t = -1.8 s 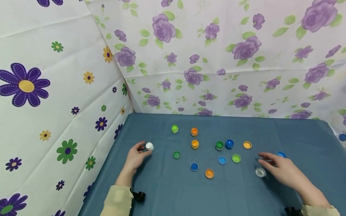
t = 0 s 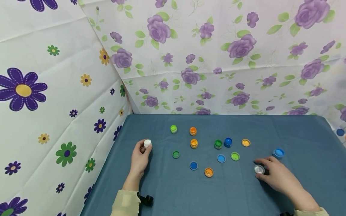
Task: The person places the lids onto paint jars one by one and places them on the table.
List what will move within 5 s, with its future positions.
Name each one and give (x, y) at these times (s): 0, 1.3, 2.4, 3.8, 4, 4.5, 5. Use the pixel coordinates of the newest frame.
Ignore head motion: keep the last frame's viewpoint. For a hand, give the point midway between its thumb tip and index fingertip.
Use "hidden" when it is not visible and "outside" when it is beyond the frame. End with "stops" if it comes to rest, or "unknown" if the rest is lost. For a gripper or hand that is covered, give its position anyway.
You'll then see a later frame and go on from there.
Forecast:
white paint jar: (148, 144) (182, 146) (194, 155) (198, 160) stops
white jar lid: (259, 170) (245, 153) (205, 151) (204, 158) stops
left hand: (148, 142) (181, 145) (192, 153) (198, 158) (198, 158) (195, 155) (196, 157)
right hand: (251, 167) (237, 150) (201, 148) (198, 158) (200, 160) (198, 157) (202, 161)

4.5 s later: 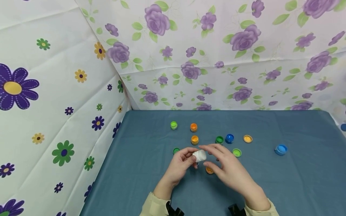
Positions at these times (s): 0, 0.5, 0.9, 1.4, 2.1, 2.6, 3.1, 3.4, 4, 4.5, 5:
white paint jar: (198, 156) (199, 159) (197, 157) (198, 159) (198, 159) (197, 159) (194, 162) (182, 165) (177, 171) stops
white jar lid: (203, 155) (203, 157) (202, 156) (203, 156) (203, 156) (201, 157) (195, 160) (182, 163) (177, 170) stops
left hand: (196, 152) (197, 154) (195, 152) (198, 156) (200, 159) (198, 158) (195, 161) (184, 163) (180, 170) (178, 172) (178, 173)
right hand: (199, 154) (203, 158) (198, 155) (200, 158) (200, 158) (196, 156) (202, 156) (214, 157) (216, 160) (214, 161) (225, 156)

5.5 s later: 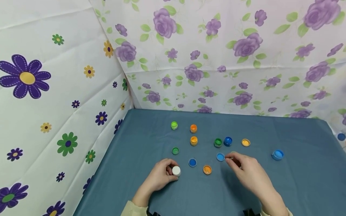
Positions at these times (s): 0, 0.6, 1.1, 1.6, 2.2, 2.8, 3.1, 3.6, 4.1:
yellow paint jar: (194, 141) (194, 141) (194, 141) (194, 141) (194, 141) (194, 141) (194, 140) (191, 137) (183, 135)
left hand: (176, 171) (176, 169) (176, 150) (188, 142) (191, 141) (194, 141) (193, 140) (190, 138) (184, 134)
right hand: (222, 158) (223, 158) (220, 160) (230, 162) (230, 160) (231, 156) (232, 157) (235, 158) (243, 144)

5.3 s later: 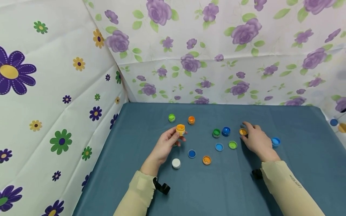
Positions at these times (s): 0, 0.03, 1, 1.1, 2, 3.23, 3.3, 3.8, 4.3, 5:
yellow paint jar: (181, 130) (180, 130) (183, 131) (184, 130) (195, 134) (203, 141) stops
yellow jar lid: (243, 132) (243, 132) (251, 133) (251, 133) (219, 134) (209, 141) stops
left hand: (180, 129) (180, 129) (181, 131) (181, 130) (192, 132) (201, 138) stops
right hand: (239, 129) (238, 129) (243, 131) (242, 132) (213, 132) (205, 140) (204, 140) (202, 140) (208, 140) (204, 140)

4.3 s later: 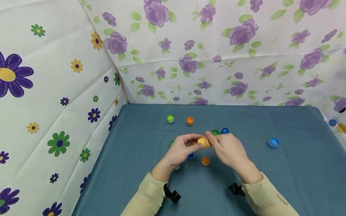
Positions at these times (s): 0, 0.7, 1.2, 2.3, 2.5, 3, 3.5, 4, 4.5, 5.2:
yellow paint jar: (202, 143) (202, 142) (201, 146) (199, 143) (198, 143) (196, 145) (183, 143) (160, 153) (164, 162) (165, 165)
yellow jar lid: (208, 142) (207, 140) (206, 145) (204, 140) (203, 140) (200, 142) (184, 141) (161, 151) (164, 161) (165, 163)
left hand: (201, 140) (199, 139) (201, 145) (199, 143) (199, 143) (196, 143) (184, 142) (162, 151) (164, 161) (165, 163)
right hand: (206, 141) (202, 141) (203, 145) (199, 142) (198, 141) (195, 143) (199, 140) (212, 141) (214, 145) (212, 146)

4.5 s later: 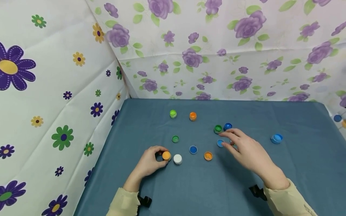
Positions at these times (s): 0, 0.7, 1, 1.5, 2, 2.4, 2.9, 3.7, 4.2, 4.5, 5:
left hand: (167, 156) (168, 158) (168, 156) (167, 157) (162, 150) (158, 130) (164, 118) (172, 113) (172, 114) stops
right hand: (217, 140) (215, 141) (216, 141) (217, 141) (232, 141) (232, 143) (231, 144) (233, 144) (233, 143) (233, 142) (230, 141)

